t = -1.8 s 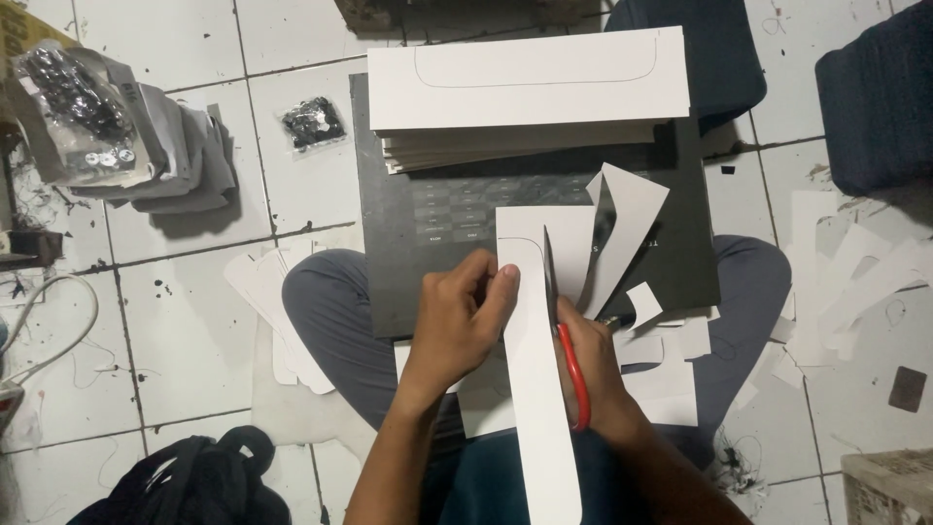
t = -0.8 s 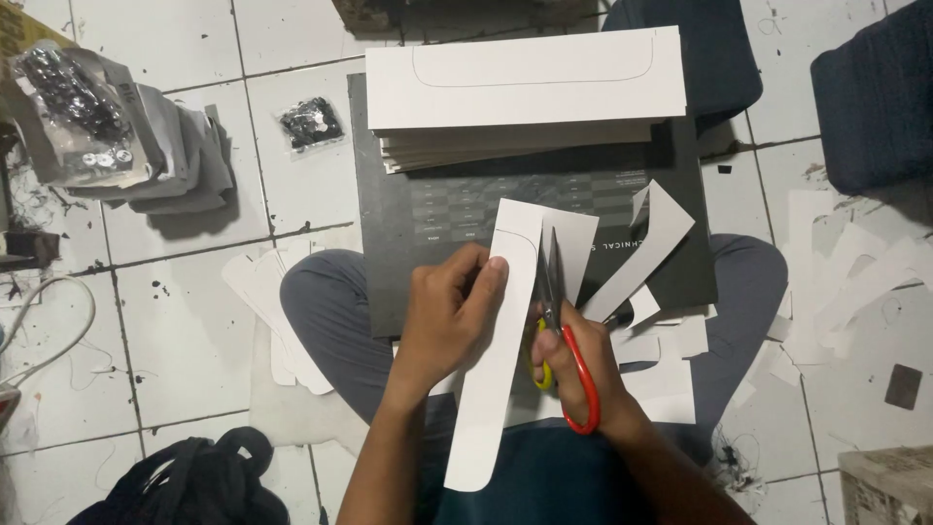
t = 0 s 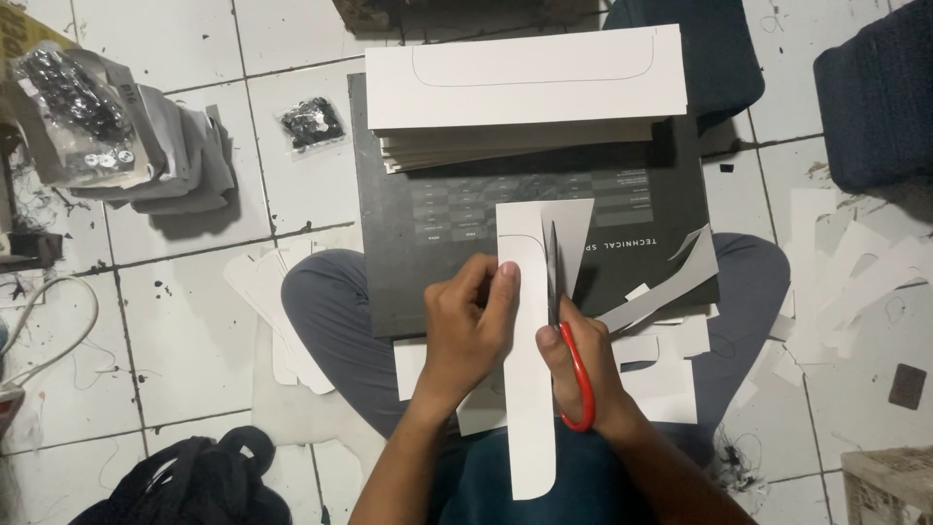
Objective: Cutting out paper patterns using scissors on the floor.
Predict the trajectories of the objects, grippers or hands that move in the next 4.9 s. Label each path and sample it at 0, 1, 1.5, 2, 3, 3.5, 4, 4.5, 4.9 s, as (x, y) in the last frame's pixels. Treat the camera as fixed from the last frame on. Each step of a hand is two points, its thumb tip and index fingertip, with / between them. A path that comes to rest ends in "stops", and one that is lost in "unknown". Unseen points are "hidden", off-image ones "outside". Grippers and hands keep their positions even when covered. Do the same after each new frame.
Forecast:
white paper pattern sheet: (528, 350) (528, 349) (520, 352) (502, 357) (490, 349) (445, 325) (457, 354) (452, 352) (438, 344)
left hand: (505, 261)/(517, 289) (501, 267)/(516, 291) (502, 264)/(512, 292) (495, 271)/(500, 299) (536, 351)/(521, 274) (501, 282)/(516, 290) (529, 281)/(528, 307) (530, 277)/(529, 308) (523, 274)/(525, 302)
right hand: (544, 327)/(530, 342) (541, 330)/(530, 338) (541, 332)/(531, 343) (536, 336)/(528, 342) (543, 337)/(517, 347) (545, 323)/(513, 322) (541, 323)/(519, 318) (547, 319)/(522, 311) (546, 320)/(523, 325)

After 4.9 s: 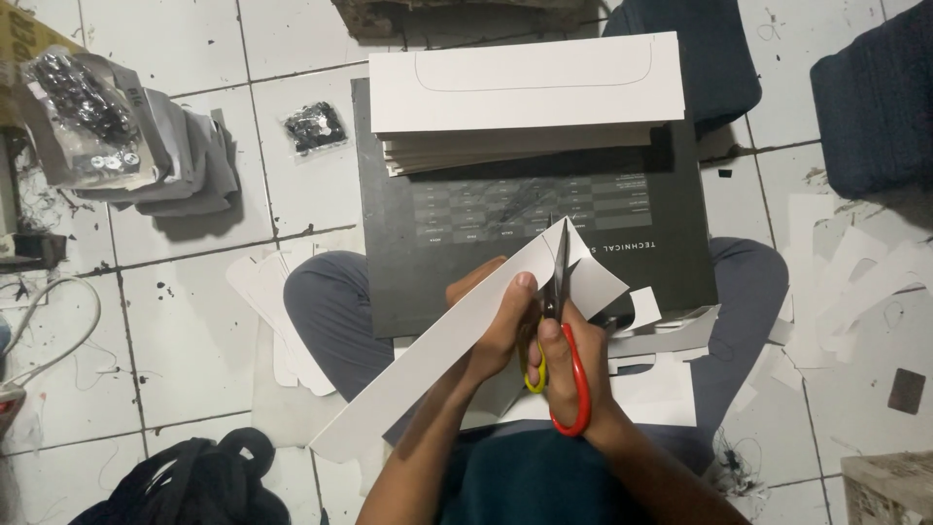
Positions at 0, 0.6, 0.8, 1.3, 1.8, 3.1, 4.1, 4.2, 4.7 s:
red and yellow handled scissors: (557, 324) (555, 327) (555, 328) (553, 331) (552, 334) (572, 309) (534, 306) (540, 307) (562, 307)
white paper pattern sheet: (440, 347) (427, 342) (421, 338) (409, 328) (399, 321) (453, 237) hidden hidden hidden
white paper pattern sheet: (526, 83) (526, 83) (526, 83) (526, 83) (526, 83) (526, 83) (526, 83) (526, 83) (504, 101)
left hand: (525, 277)/(526, 306) (520, 278)/(517, 310) (518, 278)/(515, 308) (511, 278)/(508, 309) (508, 280)/(501, 309) (505, 271)/(504, 287) (340, 292)/(330, 276) (393, 264)/(388, 249) (493, 164)/(493, 108)
right hand: (547, 323)/(524, 328) (544, 325)/(522, 330) (544, 327)/(521, 331) (540, 331)/(520, 339) (542, 335)/(523, 343) (556, 296)/(549, 318) (513, 312)/(508, 315) (520, 312)/(513, 311) (541, 312)/(531, 315)

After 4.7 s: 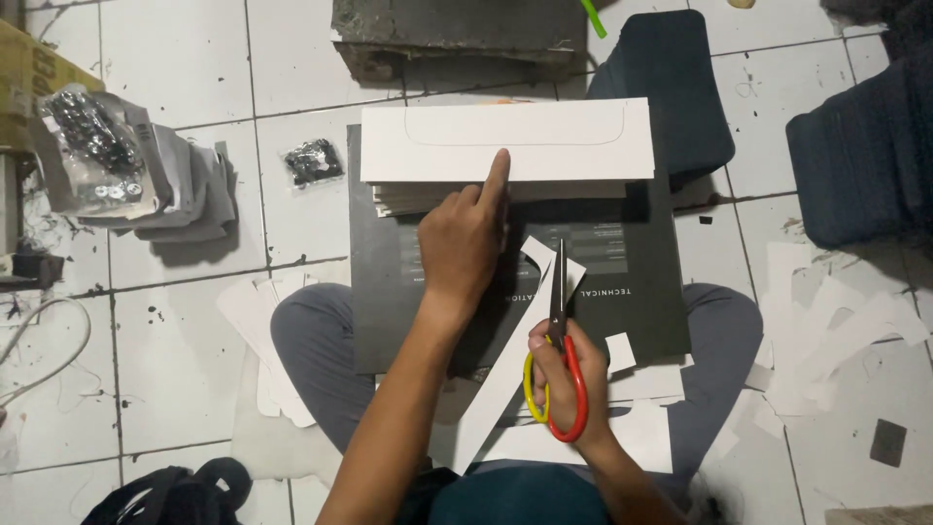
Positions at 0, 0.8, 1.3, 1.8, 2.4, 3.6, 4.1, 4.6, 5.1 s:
red and yellow handled scissors: (557, 338) (573, 370) (584, 329) (653, 326) (666, 326) (590, 345) (562, 356) (562, 354) (555, 357)
white paper pattern sheet: (507, 141) (463, 229) (429, 344) (536, 271) (515, 271) (402, 299) (421, 309) (419, 305) (407, 318)
white paper pattern sheet: hidden hidden (437, 348) (535, 274) (508, 294) (513, 263) stops
left hand: (495, 199)/(496, 148) (434, 224)/(438, 216) (403, 367)/(428, 323) (511, 351)/(508, 301) (478, 292)/(492, 319) (464, 291)/(494, 336) (490, 313)/(509, 345) (491, 310)/(510, 340) (513, 315)/(527, 325)
right hand: (536, 342)/(527, 345) (569, 351)/(564, 325) (581, 316)/(555, 363) (652, 298)/(642, 329) (655, 306)/(656, 306) (570, 347)/(557, 331) (547, 358)/(528, 344) (550, 355)/(530, 347) (542, 360)/(522, 353)

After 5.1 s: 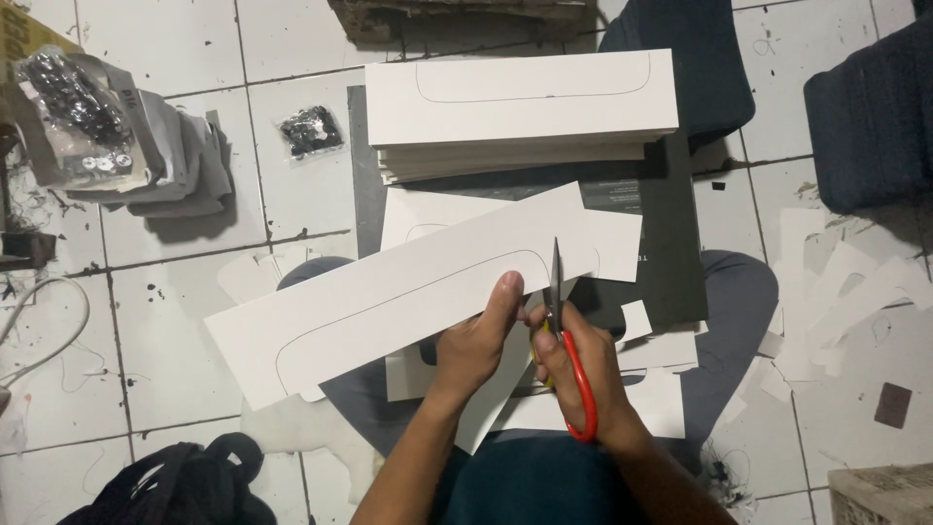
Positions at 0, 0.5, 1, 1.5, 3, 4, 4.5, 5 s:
red and yellow handled scissors: (557, 330) (555, 330) (551, 332) (550, 329) (534, 348) (542, 337) (538, 339) (536, 342)
white paper pattern sheet: (402, 295) (393, 294) (387, 289) (388, 294) (375, 203) (409, 193) (419, 166) (428, 159)
left hand: (512, 288)/(527, 298) (505, 284)/(519, 319) (500, 288)/(515, 312) (505, 290)/(514, 319) (499, 273)/(497, 307) (514, 284)/(509, 319) (506, 284)/(488, 314) (504, 284)/(492, 309)
right hand: (544, 333)/(522, 326) (542, 337)/(526, 335) (541, 339)/(524, 342) (540, 334)/(520, 332) (533, 344)/(499, 344) (535, 336)/(517, 343) (529, 336)/(508, 343) (531, 342)/(510, 350)

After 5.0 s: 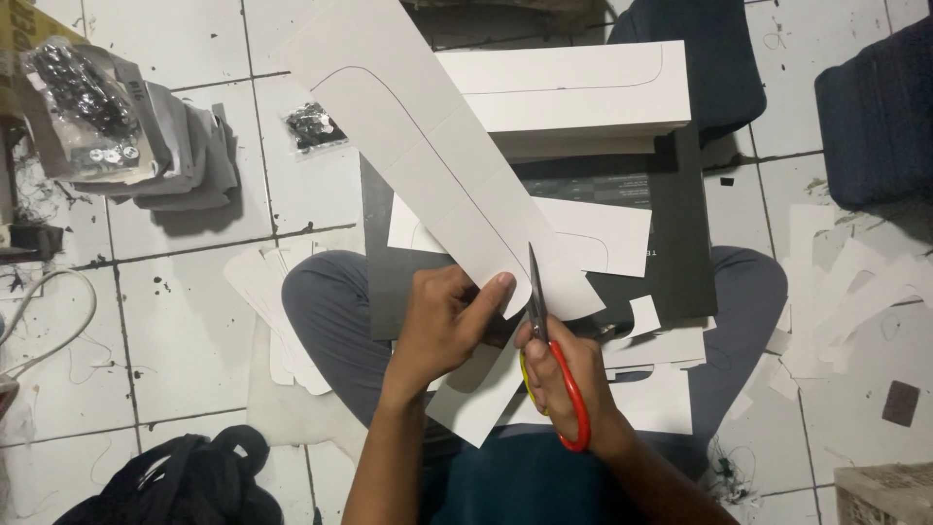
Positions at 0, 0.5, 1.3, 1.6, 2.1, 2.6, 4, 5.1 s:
white paper pattern sheet: (434, 157) (454, 160) (470, 164) (471, 166) (474, 172) (469, 183) (478, 200) (500, 235)
left hand: (510, 284)/(497, 308) (504, 284)/(484, 313) (503, 289)/(479, 313) (501, 290)/(477, 313) (499, 291)/(476, 313) (472, 246)/(475, 254) (487, 265)/(487, 280) (502, 275)/(499, 303)
right hand: (536, 342)/(515, 349) (530, 348)/(512, 357) (531, 350)/(514, 362) (528, 351)/(516, 367) (525, 350)/(523, 371) (524, 352)/(516, 375) (523, 353)/(525, 365) (541, 351)/(531, 350)

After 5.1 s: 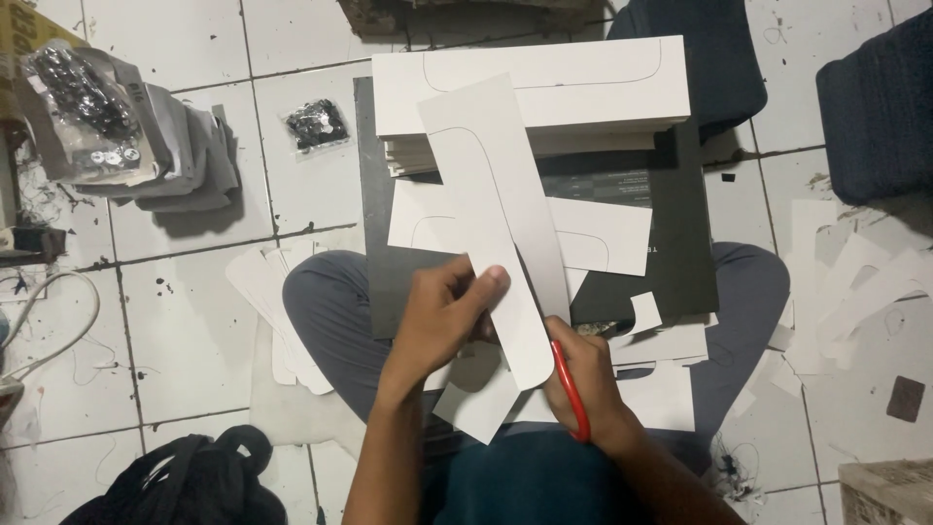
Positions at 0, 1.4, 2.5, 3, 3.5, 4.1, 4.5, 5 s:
white paper pattern sheet: (499, 233) (500, 289) (517, 336) (530, 369) (524, 372) (524, 377) (516, 381) (503, 381)
left hand: (501, 274)/(499, 302) (471, 246)/(464, 281) (494, 257)/(483, 301) (525, 280)/(512, 318) (525, 285)/(511, 318) (533, 291)/(521, 323) stops
right hand: (541, 350)/(531, 349) (515, 364)/(520, 347) (522, 357)/(518, 347) (541, 331)/(526, 327) (548, 338)/(533, 331) (547, 334)/(531, 323) (551, 333)/(539, 338) (545, 333)/(533, 343)

